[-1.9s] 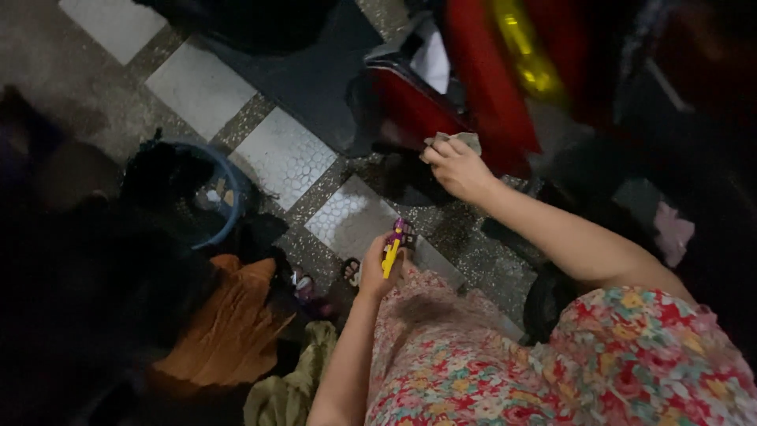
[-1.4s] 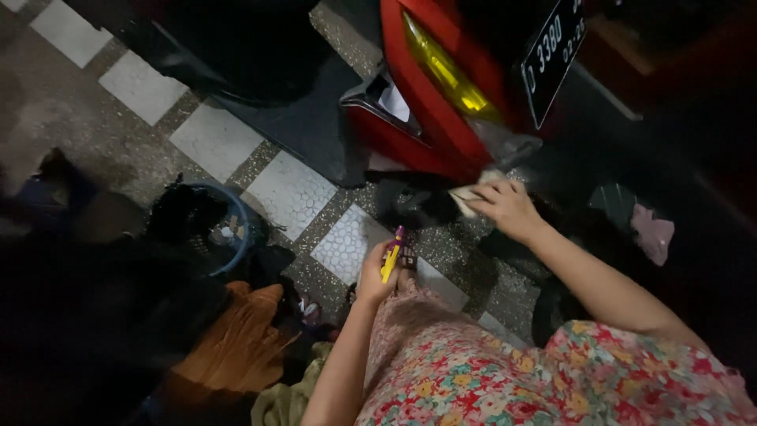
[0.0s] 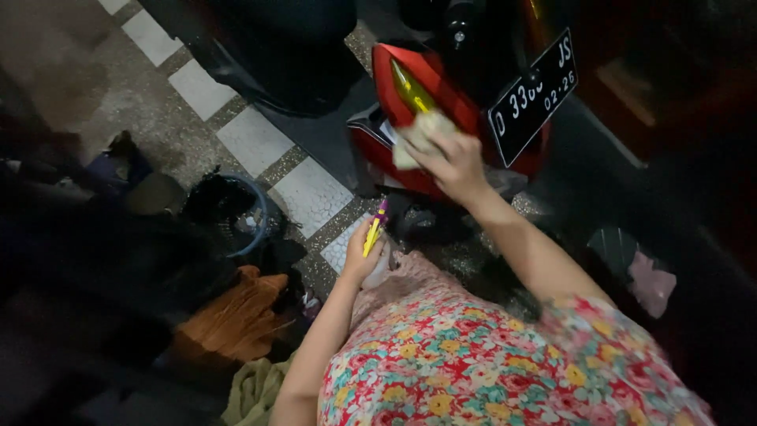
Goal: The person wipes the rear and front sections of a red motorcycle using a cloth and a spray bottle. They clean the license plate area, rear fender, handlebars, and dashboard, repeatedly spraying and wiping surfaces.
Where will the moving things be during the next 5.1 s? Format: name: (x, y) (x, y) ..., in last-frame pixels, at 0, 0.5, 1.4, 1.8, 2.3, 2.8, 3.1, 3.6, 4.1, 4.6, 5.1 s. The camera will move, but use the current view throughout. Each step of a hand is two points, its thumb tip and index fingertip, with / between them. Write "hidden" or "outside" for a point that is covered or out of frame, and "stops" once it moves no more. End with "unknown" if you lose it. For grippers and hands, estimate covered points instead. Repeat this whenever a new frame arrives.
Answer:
white spray bottle with yellow and purple trigger: (375, 246) (351, 214) (290, 119) (303, 54) outside outside outside outside outside outside outside
pale yellow cleaning cloth: (422, 137) (390, 91) (468, 160) (448, 143) (433, 134) (372, 109) outside outside outside outside outside
left hand: (382, 239)/(378, 218) (358, 201)/(360, 183) (302, 107)/(312, 94) (320, 44)/(328, 31) outside outside outside outside outside outside outside
right hand: (421, 160)/(406, 148) (392, 110)/(384, 106) (455, 162)/(480, 157) (435, 141)/(460, 144) (417, 134)/(434, 136) (363, 104)/(389, 121) outside outside outside outside outside

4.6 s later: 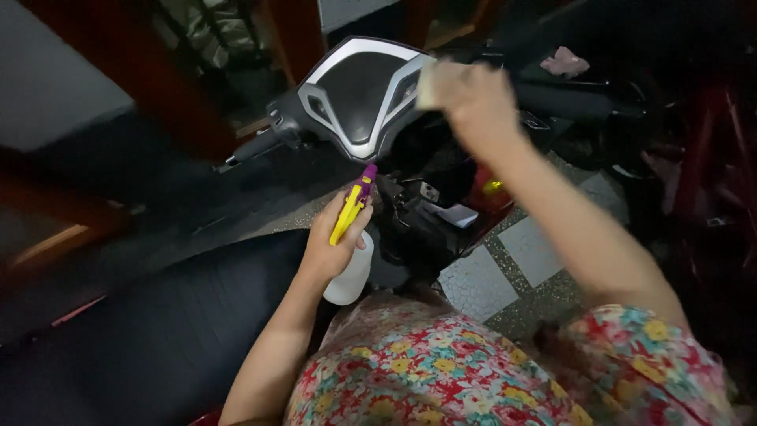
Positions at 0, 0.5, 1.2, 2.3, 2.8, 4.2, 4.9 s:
white spray bottle with yellow and purple trigger: (349, 241) (355, 238) (351, 236) (327, 268) (338, 267) (344, 230) (284, 226)
pale yellow cleaning cloth: (440, 86) (415, 111) (468, 89) (426, 129) (405, 159) (399, 68) (416, 33)
left hand: (371, 212)/(368, 203) (376, 207)/(375, 202) (371, 206)/(370, 207) (344, 236)/(344, 230) (350, 231)/(350, 229) (348, 191)/(349, 193) (308, 181)/(303, 182)
right hand: (455, 95)/(433, 63) (438, 131)/(413, 104) (461, 121)/(451, 95) (414, 152)/(429, 127) (405, 183)/(403, 158) (416, 82)/(400, 59) (436, 65)/(420, 22)

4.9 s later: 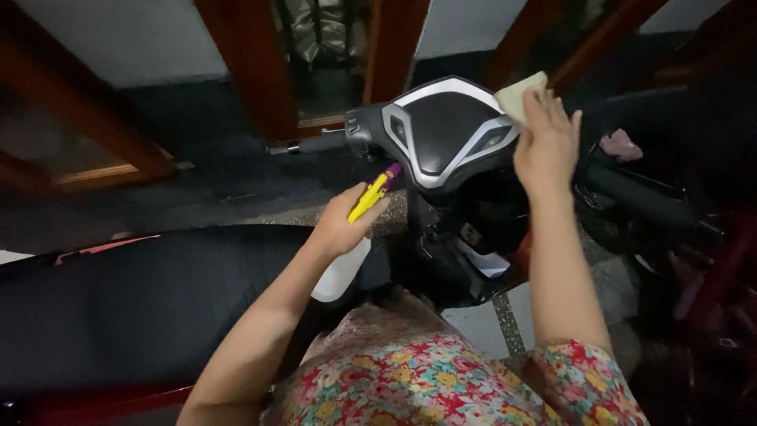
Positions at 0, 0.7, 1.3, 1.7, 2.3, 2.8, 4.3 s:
white spray bottle with yellow and purple trigger: (349, 237) (284, 254) (290, 251) (292, 249) (295, 250) (299, 249) (302, 250)
pale yellow cleaning cloth: (523, 97) (405, 93) (479, 100) (399, 94) (425, 173) (463, 97) (427, 121)
left hand: (386, 202)/(376, 200) (299, 238)/(297, 229) (304, 247)/(300, 229) (308, 243)/(306, 222) (308, 245)/(305, 223) (316, 249)/(309, 222) (315, 247)/(310, 225)
right hand: (530, 129)/(531, 89) (424, 120)/(405, 82) (485, 127)/(476, 96) (400, 105)/(392, 82) (430, 181)/(413, 179) (473, 107)/(459, 95) (442, 144)/(425, 124)

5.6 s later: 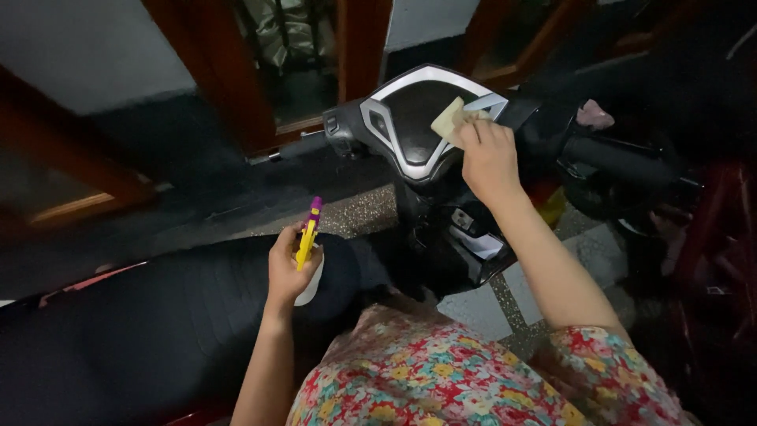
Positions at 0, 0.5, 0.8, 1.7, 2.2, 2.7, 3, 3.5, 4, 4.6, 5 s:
white spray bottle with yellow and purple trigger: (307, 254) (306, 258) (304, 256) (301, 236) (282, 258) (274, 267) (268, 263) (267, 267) (275, 260) (276, 263) (285, 263)
pale yellow cleaning cloth: (457, 122) (457, 130) (416, 178) (406, 89) (331, 93) (353, 190) (329, 95) (281, 103) (324, 129) (328, 134) (320, 136)
left hand: (321, 252)/(311, 230) (319, 253)/(308, 229) (317, 254)/(305, 225) (314, 222)/(307, 203) (295, 248)/(289, 237) (285, 260)/(280, 241) (279, 257)/(273, 236) (280, 263)/(273, 241) (284, 256)/(279, 234) (288, 259)/(280, 234) (302, 260)/(291, 234)
right hand: (462, 136)/(462, 136) (456, 155)/(444, 137) (423, 197)/(406, 189) (412, 106)/(403, 80) (336, 120)/(324, 94) (365, 194)/(348, 181) (339, 114)/(326, 91) (301, 116)/(277, 106) (328, 145)/(318, 135) (329, 149)/(324, 148) (323, 144)/(319, 143)

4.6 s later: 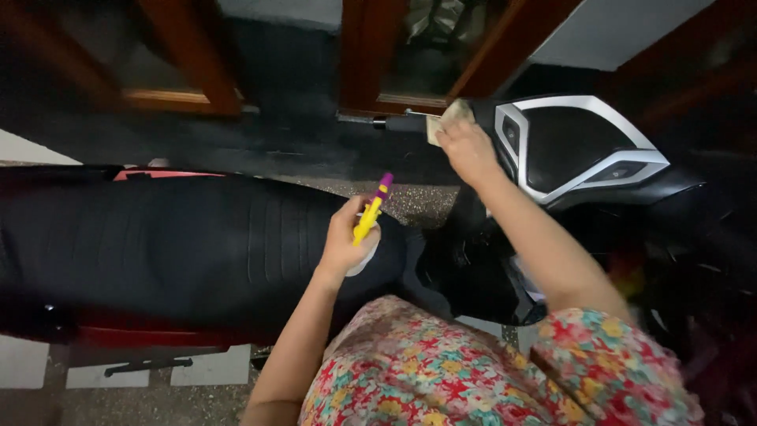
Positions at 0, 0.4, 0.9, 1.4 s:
pale yellow cleaning cloth: (448, 122) (438, 121) (446, 99) (465, 135)
left hand: (379, 232)/(381, 205) (391, 238)/(390, 208) stops
right hand: (442, 137)/(437, 134) (437, 129)/(433, 127) (456, 105)/(450, 95) (469, 149)/(467, 148)

